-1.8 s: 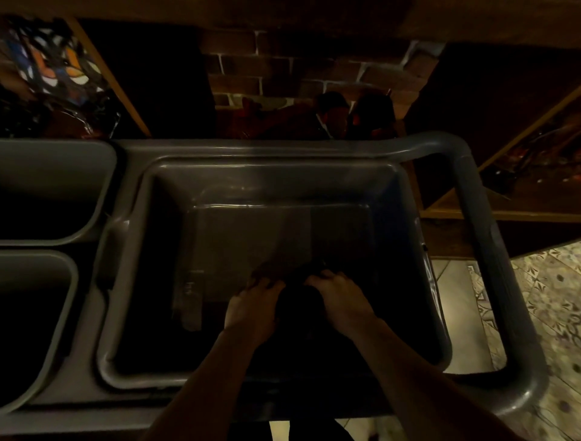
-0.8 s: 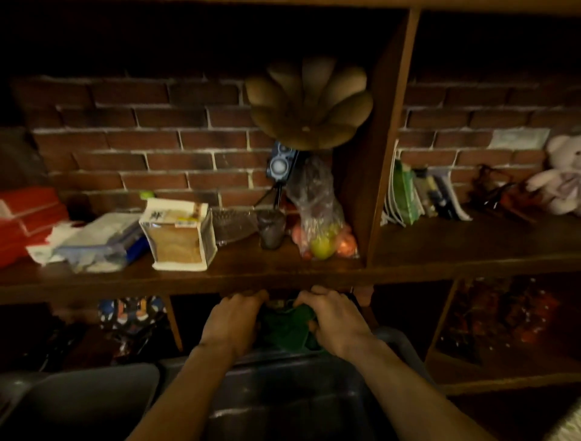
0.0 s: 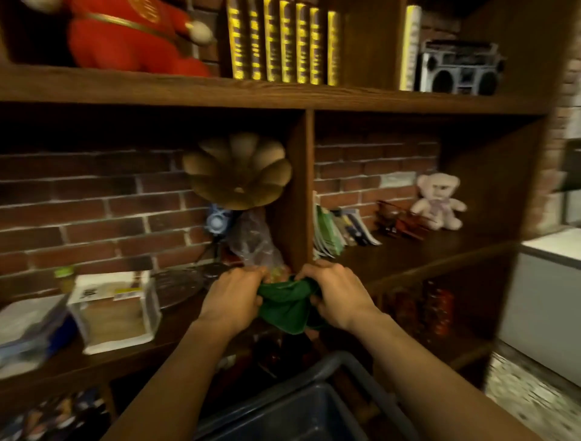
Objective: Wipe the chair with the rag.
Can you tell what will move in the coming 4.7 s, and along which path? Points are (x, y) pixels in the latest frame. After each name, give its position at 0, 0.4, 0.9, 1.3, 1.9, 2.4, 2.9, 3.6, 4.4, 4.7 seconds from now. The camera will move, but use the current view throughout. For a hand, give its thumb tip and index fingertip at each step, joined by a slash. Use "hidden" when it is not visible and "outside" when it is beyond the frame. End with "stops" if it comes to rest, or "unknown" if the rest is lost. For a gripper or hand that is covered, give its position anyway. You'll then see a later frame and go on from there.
green rag: (289, 305) (441, 331) outside outside outside outside outside outside outside outside
left hand: (259, 298)/(267, 282) (408, 315)/(419, 303) outside outside outside outside outside outside outside outside
right hand: (312, 295)/(296, 281) (472, 329)/(453, 307) outside outside outside outside outside outside outside outside

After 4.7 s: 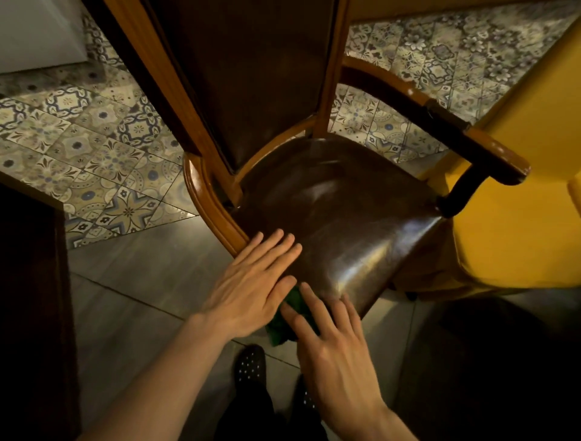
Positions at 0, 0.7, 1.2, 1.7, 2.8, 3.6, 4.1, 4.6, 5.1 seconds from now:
green rag: (290, 318) (350, 378) (308, 330) (306, 334) outside outside (571, 48) (523, 65) (455, 62)
left hand: (291, 271)/(300, 240) (296, 279)/(300, 244) (292, 276)/(298, 245) (297, 278)/(298, 248) outside outside (535, 63)/(559, 24) (497, 79)/(509, 46) (438, 45)/(423, 29)
right hand: (295, 351)/(283, 303) (361, 407)/(335, 380) (310, 360)/(293, 329) (316, 358)/(291, 328) outside outside outside (550, 63)/(530, 33) (473, 78)/(461, 51)

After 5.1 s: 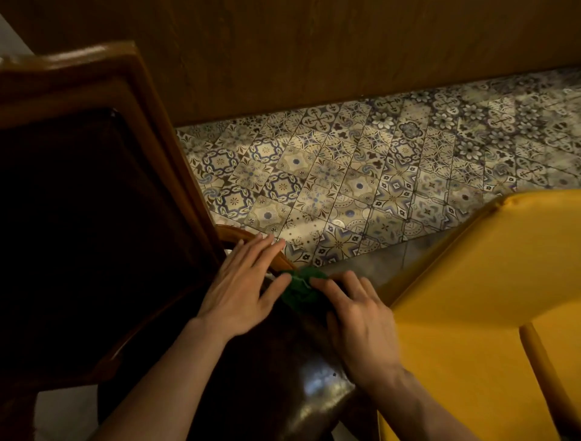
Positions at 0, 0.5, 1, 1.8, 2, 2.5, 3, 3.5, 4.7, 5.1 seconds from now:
green rag: (307, 290) (310, 288) (299, 272) (328, 301) (341, 311) (389, 360) (408, 390) (394, 360) (416, 345) outside
left hand: (286, 271)/(282, 236) (277, 255)/(283, 230) (269, 245)/(280, 226) (276, 252)/(282, 227) (283, 251)/(286, 224) (365, 325)/(369, 295) (362, 325)/(367, 301) (363, 321)/(369, 298) (385, 343)/(405, 318) (549, 216)/outside
right hand: (327, 313)/(314, 279) (291, 317)/(292, 278) (286, 281)/(275, 251) (326, 318)/(313, 283) (348, 339)/(335, 300) (380, 374)/(365, 334) (423, 423)/(406, 382) (364, 363)/(357, 327) (447, 368)/(430, 336) outside

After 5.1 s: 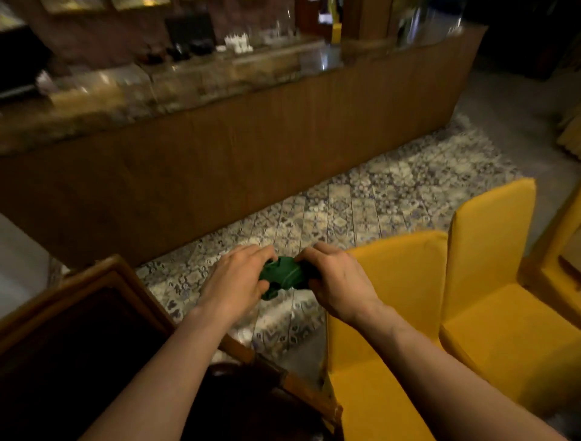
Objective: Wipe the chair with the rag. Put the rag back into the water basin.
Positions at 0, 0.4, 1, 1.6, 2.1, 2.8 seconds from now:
green rag: (287, 275) (227, 188) hidden hidden hidden hidden
left hand: (268, 283)/(276, 260) (205, 197)/(213, 165) unknown
right hand: (306, 281)/(297, 259) (254, 190)/(240, 165) unknown

